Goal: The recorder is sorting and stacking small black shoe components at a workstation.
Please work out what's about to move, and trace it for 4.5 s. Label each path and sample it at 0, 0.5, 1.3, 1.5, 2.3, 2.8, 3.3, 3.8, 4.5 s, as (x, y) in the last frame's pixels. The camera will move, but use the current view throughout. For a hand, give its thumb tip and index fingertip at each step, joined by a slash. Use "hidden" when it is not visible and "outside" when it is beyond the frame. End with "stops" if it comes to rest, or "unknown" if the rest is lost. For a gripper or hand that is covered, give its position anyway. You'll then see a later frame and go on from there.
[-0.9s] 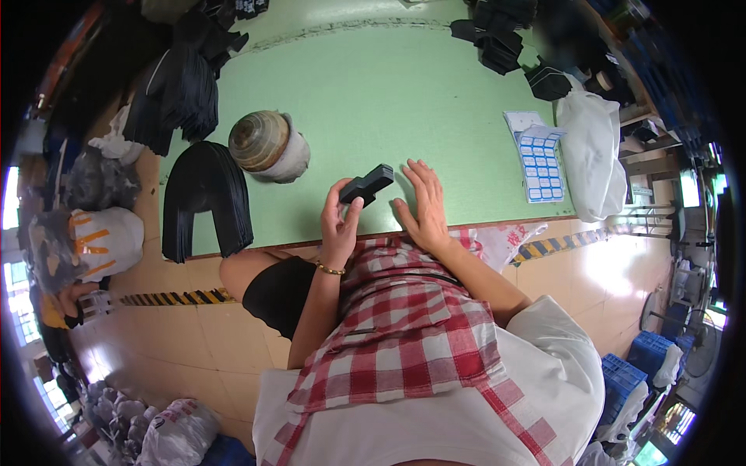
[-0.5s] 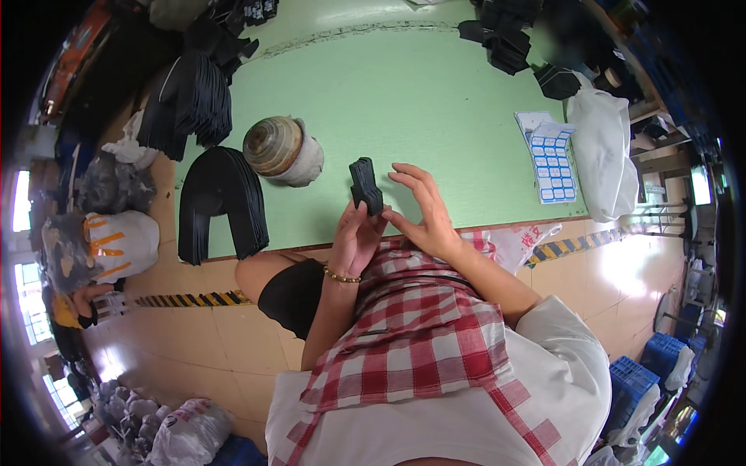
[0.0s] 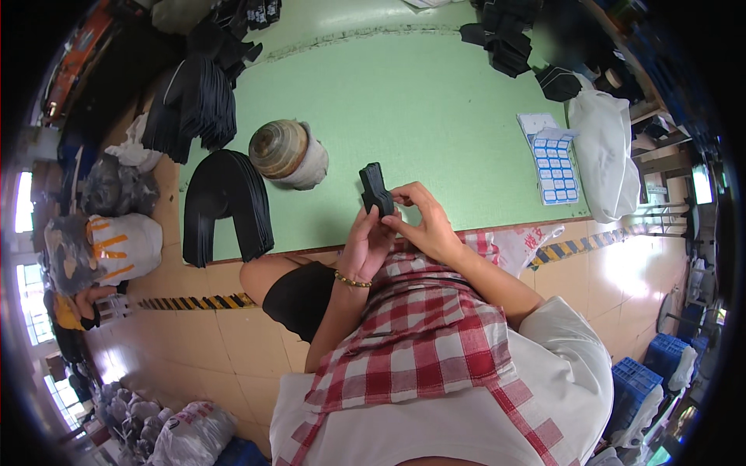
small stack of black shoe pieces: (375, 191) (387, 202) (408, 177) (499, 88) (507, 84) stops
dark smartphone: hidden hidden hidden hidden hidden hidden (582, 55) (443, 246) (441, 286)
left hand: (371, 208)/(383, 199) (385, 212)/(376, 193) (392, 213)/(381, 186) (386, 207)/(373, 181) (360, 222)/(359, 210) (394, 229)/(397, 208) (424, 222)/(409, 217) (443, 275)/(446, 228) (417, 292)/(439, 289)
right hand: (387, 222)/(392, 192) (405, 211)/(400, 191) (415, 189)/(413, 171) (493, 95)/(492, 97) (564, 48)/(569, 48) (580, 53)/(595, 55) (562, 55)/(577, 35) (455, 242)/(456, 213) (460, 213)/(471, 188)

